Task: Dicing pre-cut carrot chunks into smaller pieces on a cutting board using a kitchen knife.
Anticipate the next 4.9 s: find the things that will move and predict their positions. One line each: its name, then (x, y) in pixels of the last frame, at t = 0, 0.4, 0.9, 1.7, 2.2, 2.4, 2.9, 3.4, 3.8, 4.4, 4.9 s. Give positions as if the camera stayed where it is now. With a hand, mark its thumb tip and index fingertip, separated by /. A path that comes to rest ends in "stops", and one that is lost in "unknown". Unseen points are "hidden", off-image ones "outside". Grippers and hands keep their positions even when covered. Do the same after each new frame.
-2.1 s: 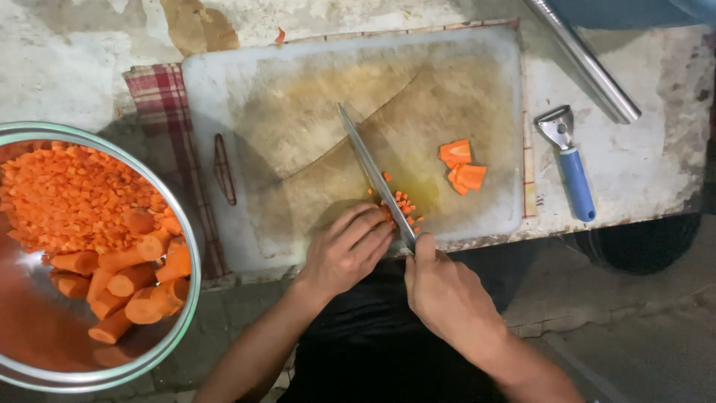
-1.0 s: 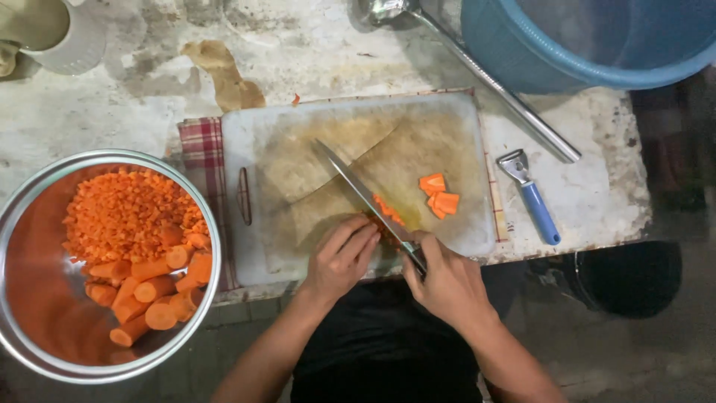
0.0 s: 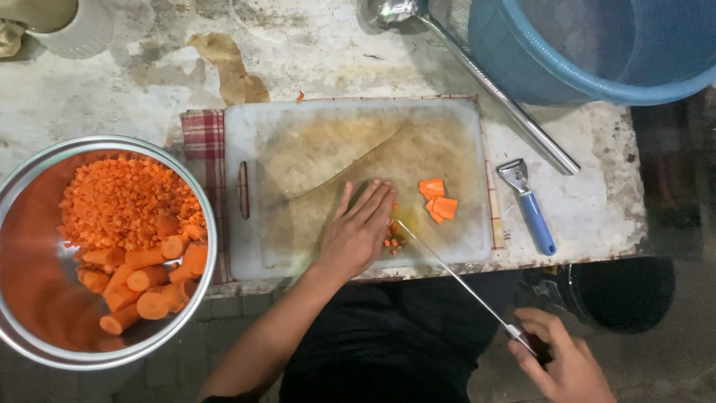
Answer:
kitchen knife with dark handle: (475, 296) (438, 264) (396, 251) (283, 290) (421, 235) (517, 209) (488, 194) stops
stack of flat carrot slices: (442, 208) (442, 208) (442, 208) (442, 208) (442, 208) (442, 208) (442, 208) (462, 208) (459, 206) (453, 200) (452, 209)
left hand: (385, 220)/(393, 192) (411, 261)/(376, 185) (421, 222)/(389, 174) (196, 227)/(167, 190) (5, 174)/(32, 173) (121, 176)/(106, 242) (430, 197)/(454, 176) (460, 203)/(469, 201) (459, 218)/(462, 201) (422, 202)/(431, 185) (448, 210)/(451, 206)
right hand: (511, 346)/(517, 315) (457, 299)/(450, 276) (402, 284)/(403, 256) (294, 322)/(286, 274) (438, 281)/(434, 248) (515, 258)/(529, 229) (484, 242)/(493, 216) stops

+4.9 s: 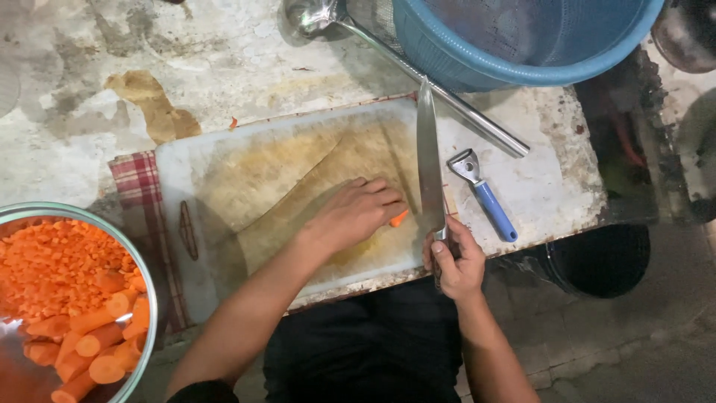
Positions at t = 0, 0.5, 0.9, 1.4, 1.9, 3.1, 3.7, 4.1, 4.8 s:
kitchen knife with dark handle: (432, 193) (431, 192) (433, 190) (374, 245) (395, 223) (357, 260) (354, 256) (346, 242) (345, 249)
bunch of carrot pieces: (372, 209) (377, 213) (380, 215) (337, 249) (334, 246) (335, 242) stops
stack of flat carrot slices: (398, 217) (397, 212) (392, 208) (392, 208) (403, 200) stops
left hand: (394, 220)/(395, 215) (388, 216)/(396, 208) (374, 219)/(388, 210) (323, 252)/(341, 238) (336, 255)/(323, 237) (331, 263)/(341, 252) (328, 257)/(341, 248) (328, 258)/(339, 250) (334, 257)/(340, 250)
right hand: (437, 242)/(441, 218) (436, 242)/(440, 216) (438, 244)/(443, 218) (406, 285)/(397, 259) (417, 270)/(413, 241) (386, 310)/(378, 275) (379, 306)/(373, 270) (374, 297)/(370, 262) (372, 304)/(365, 265)

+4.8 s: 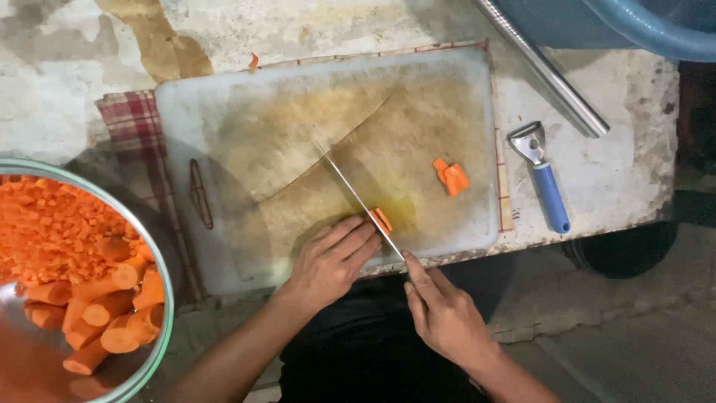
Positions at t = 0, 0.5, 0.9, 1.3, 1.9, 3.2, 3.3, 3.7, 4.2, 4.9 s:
kitchen knife with dark handle: (383, 231) (373, 215) (386, 237) (395, 251) (362, 203) (371, 221) (366, 212) (389, 212) (415, 225) (401, 228)
bunch of carrot pieces: (378, 222) (377, 229) (377, 225) (372, 216) (371, 212) (370, 210) (370, 210) (371, 220) (380, 230) (385, 232)
left hand: (374, 244)/(381, 236) (380, 250)/(383, 242) (380, 250)/(379, 243) (375, 245)/(377, 236) (371, 248)/(381, 237) (364, 251)/(373, 239) (367, 247)/(372, 239) (370, 247)/(375, 242) (379, 241)/(387, 208) (383, 242)/(382, 228)
right hand: (408, 293)/(405, 252) (403, 273)/(396, 240) (416, 300)/(411, 257) (424, 314)/(422, 272) (386, 260)/(381, 225) (394, 281)/(392, 243) (391, 276)/(390, 238) (415, 271)/(413, 236) (433, 275)/(434, 243) (422, 267)/(415, 239)

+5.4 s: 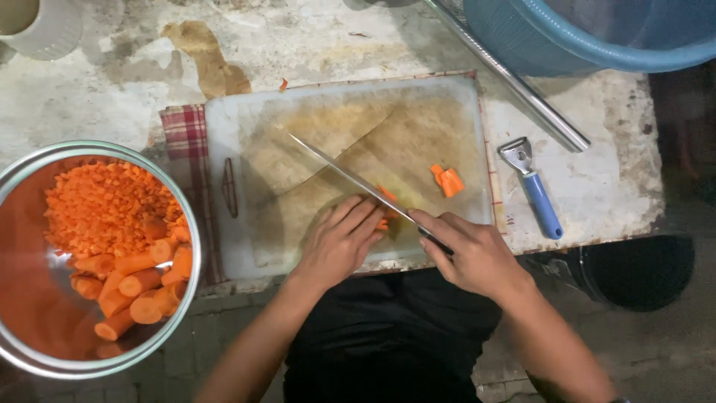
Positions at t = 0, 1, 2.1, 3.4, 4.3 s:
kitchen knife with dark handle: (383, 198) hidden (397, 249) (421, 258) (407, 242)
left hand: (384, 232)/(385, 211) (368, 228)/(374, 227) (390, 211)/(390, 211) (384, 230)/(375, 203) (390, 224)/(391, 221)
right hand: (425, 237)/(409, 213) (523, 226)/(494, 212) (464, 254)/(426, 255) (437, 313)/(437, 280) (431, 305)/(429, 264)

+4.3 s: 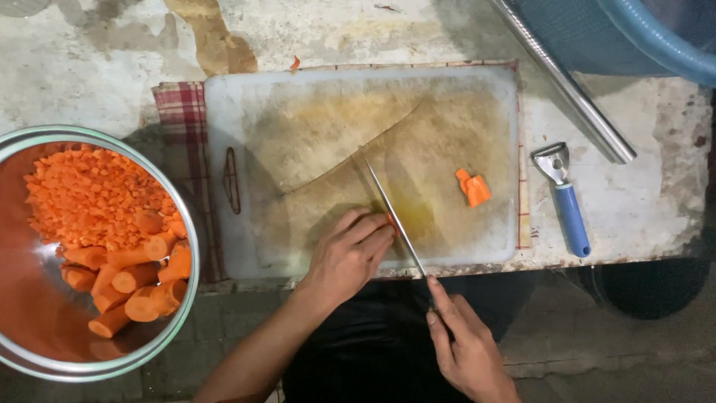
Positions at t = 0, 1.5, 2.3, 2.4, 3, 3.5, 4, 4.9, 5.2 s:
kitchen knife with dark handle: (411, 250) (395, 222) (386, 209) (390, 219) (383, 202) (384, 213) (391, 228) (385, 220) (383, 222)
left hand: (394, 234)/(395, 230) (386, 238)/(389, 236) (386, 243)/(386, 242) (384, 241)/(388, 239) (386, 239)/(387, 235) (382, 245)/(384, 244) (383, 240)/(383, 233) stops
right hand: (431, 321)/(433, 277) (418, 301)/(420, 248) (408, 274)/(408, 220) (410, 287)/(411, 229) (404, 272)/(403, 234) (404, 282)/(405, 223) (408, 307)/(413, 250) (401, 290)/(403, 229) (395, 295)/(401, 242)

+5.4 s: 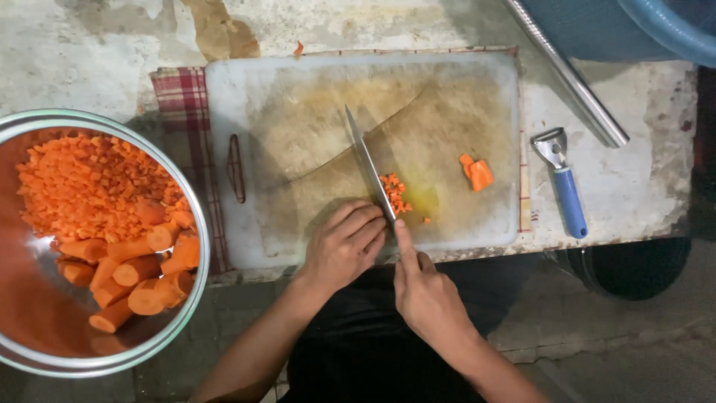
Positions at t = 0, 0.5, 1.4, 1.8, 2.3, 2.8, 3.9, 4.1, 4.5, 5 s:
kitchen knife with dark handle: (383, 196) (404, 204) (477, 271) (475, 249) (419, 229) (386, 241) (523, 159) (522, 168) (512, 162) (498, 176)
bunch of carrot pieces: (394, 196) (405, 204) (402, 193) (415, 206) hidden hidden hidden hidden hidden hidden
stack of flat carrot slices: (477, 172) (477, 172) (477, 172) (477, 172) (477, 172) (477, 172) (482, 184) (467, 185) (463, 187) (405, 204)
left hand: (387, 226)/(388, 221) (395, 214)/(394, 211) (415, 249)/(419, 188) (444, 230)/(408, 159) (472, 218)/(425, 153) (420, 206)/(373, 150) (488, 192)/(517, 168) (468, 196)/(491, 177) (464, 192)/(480, 182) (411, 208)/(422, 204)
right hand: (394, 272)/(401, 224) (432, 265)/(454, 220) (514, 333)/(535, 306) (497, 299)/(495, 268) (420, 273)/(419, 256) (383, 285)/(381, 266) (510, 218)/(526, 192) (519, 227)/(524, 198) (518, 223)/(517, 193) (496, 223)/(506, 196)

